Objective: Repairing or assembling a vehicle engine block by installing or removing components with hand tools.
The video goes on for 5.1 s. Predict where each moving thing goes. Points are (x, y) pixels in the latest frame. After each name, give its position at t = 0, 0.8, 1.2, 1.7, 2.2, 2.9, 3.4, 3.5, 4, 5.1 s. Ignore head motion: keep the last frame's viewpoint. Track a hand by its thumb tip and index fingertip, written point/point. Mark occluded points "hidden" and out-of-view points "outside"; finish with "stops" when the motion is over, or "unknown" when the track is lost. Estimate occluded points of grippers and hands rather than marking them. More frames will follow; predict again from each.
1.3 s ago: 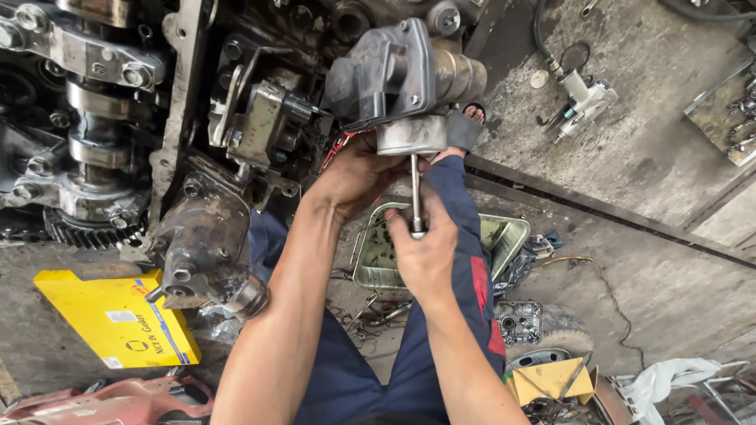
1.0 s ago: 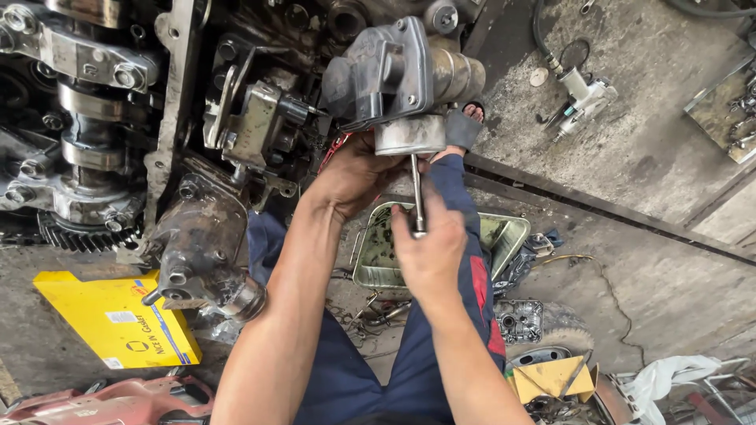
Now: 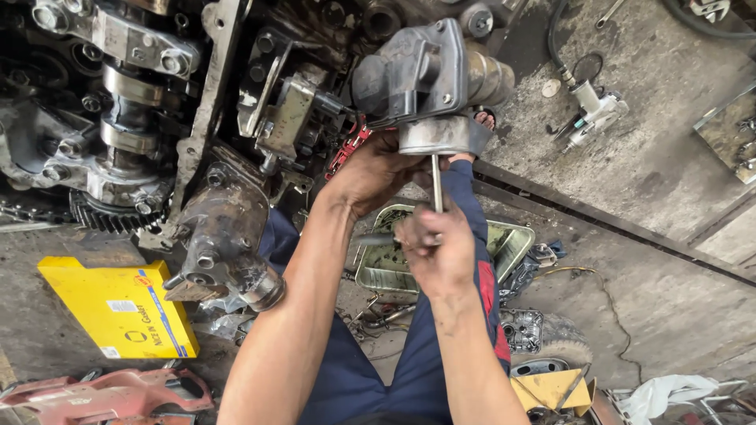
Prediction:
right hand: (417, 215)/(417, 182) (427, 215)/(421, 208) (423, 209)/(422, 184) (429, 210)/(424, 193) (424, 201)/(426, 183) (427, 210)/(429, 198) (413, 206)/(420, 187) (421, 205)/(426, 187) (445, 200)/(433, 194) (446, 197)/(425, 186)

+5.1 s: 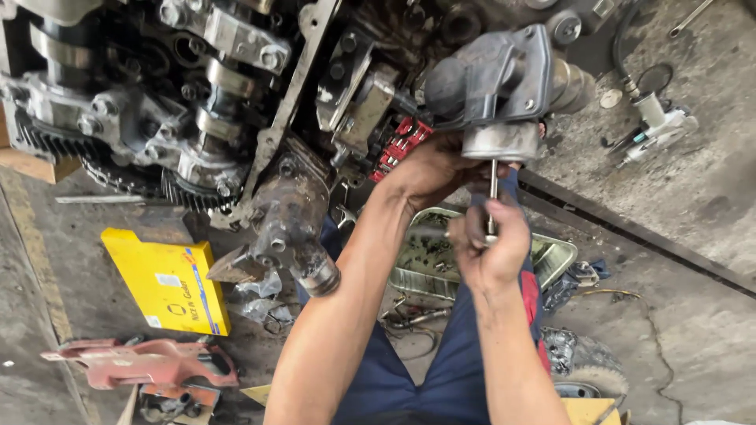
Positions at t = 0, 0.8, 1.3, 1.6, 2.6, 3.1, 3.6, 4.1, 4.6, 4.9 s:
left hand: (488, 149)/(507, 138) (490, 150)/(506, 136) (489, 144)/(506, 135) (493, 145)/(509, 137) (508, 141)/(522, 132) (501, 147)/(510, 130) (485, 145)/(501, 140) (486, 140)/(500, 136) stops
right hand: (502, 199)/(481, 187) (495, 196)/(477, 196) (505, 189)/(477, 195) (466, 228)/(481, 174) (462, 223)/(481, 189) (467, 221)/(480, 215) (471, 228)/(495, 205) (469, 223)/(483, 211) stops

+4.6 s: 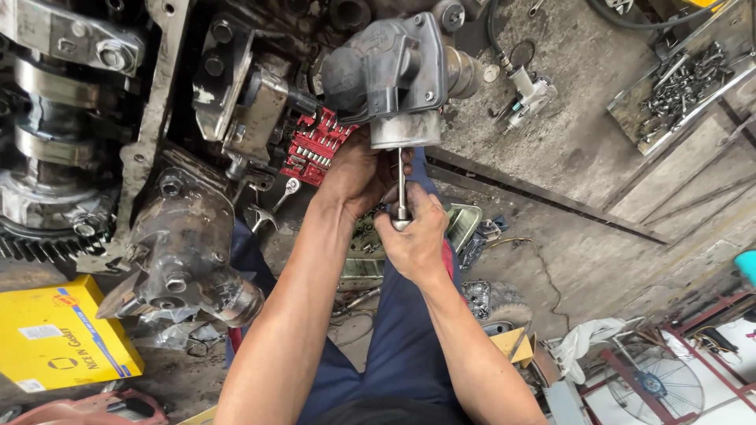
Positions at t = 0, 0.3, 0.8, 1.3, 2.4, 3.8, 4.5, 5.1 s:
ratchet wrench with extension bar: (402, 208) (401, 207) (366, 219) (371, 224) (407, 219) (403, 225) (440, 200) (438, 198)
left hand: (390, 126)/(402, 124) (389, 129)/(402, 126) (353, 136)/(361, 135) (360, 141)/(366, 134) (402, 127)/(400, 119) (414, 148)/(414, 143) (430, 136)/(436, 135) (440, 142)/(451, 148)
right hand: (384, 213)/(391, 204) (383, 215)/(393, 199) (349, 231)/(364, 214) (355, 236)/(370, 211) (376, 227)/(379, 202) (393, 252)/(415, 203) (423, 217)/(445, 186) (427, 214)/(437, 186)

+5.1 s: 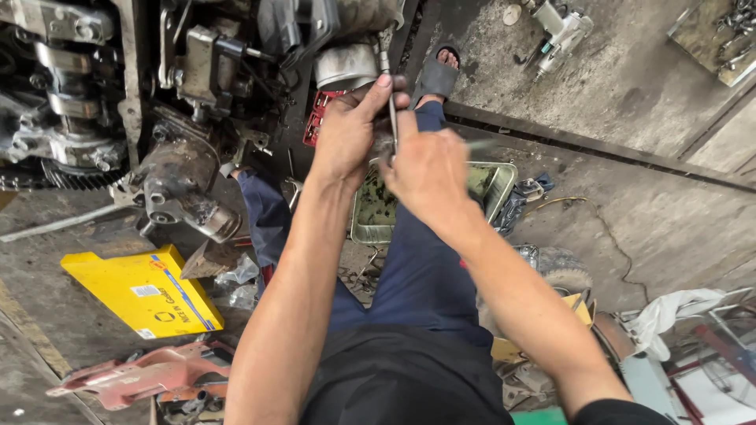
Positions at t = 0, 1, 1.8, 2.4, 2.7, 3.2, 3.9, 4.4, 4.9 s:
ratchet wrench with extension bar: (395, 136) (391, 135) (395, 137) (391, 137) (393, 134) (399, 138) (331, 145) stops
left hand: (385, 81)/(404, 87) (387, 77)/(403, 84) (391, 74)/(405, 88) (390, 73)/(401, 84) (391, 71)/(404, 85) (393, 83)/(413, 92) (302, 69)/(314, 63) (306, 66)/(315, 61) (308, 69)/(322, 64)
right hand: (386, 151)/(394, 125) (387, 162)/(406, 128) (382, 151)/(401, 126) (384, 157)/(402, 129) (387, 158)/(400, 128) (391, 161)/(414, 132) (335, 162)/(342, 134) (312, 158)/(318, 131) (318, 158)/(331, 136)

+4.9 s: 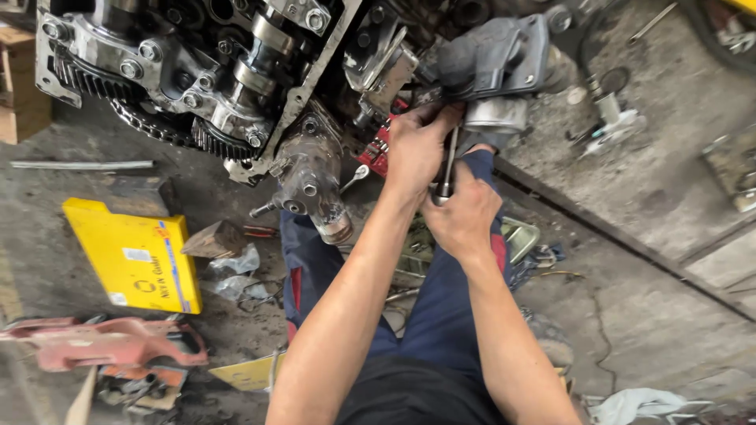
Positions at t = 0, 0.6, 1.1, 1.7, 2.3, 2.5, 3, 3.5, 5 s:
ratchet wrench with extension bar: (448, 177) (445, 188) (443, 185) (441, 181) (439, 182) (436, 184) (486, 294) (662, 331) (454, 50)
left hand: (454, 108)/(462, 106) (454, 110)/(461, 107) (457, 120)/(460, 128) (454, 114)/(462, 119) (454, 113)/(459, 127) (449, 111)/(450, 128) (434, 250)/(447, 251) (589, 270)/(595, 265) (442, 69)/(435, 75)
right hand: (423, 188)/(444, 172) (424, 200)/(445, 177) (424, 189)/(442, 180) (422, 206)/(453, 178) (430, 198)/(445, 177) (430, 194)/(451, 177) (501, 322)/(515, 309) (704, 381)/(725, 375) (444, 38)/(446, 54)

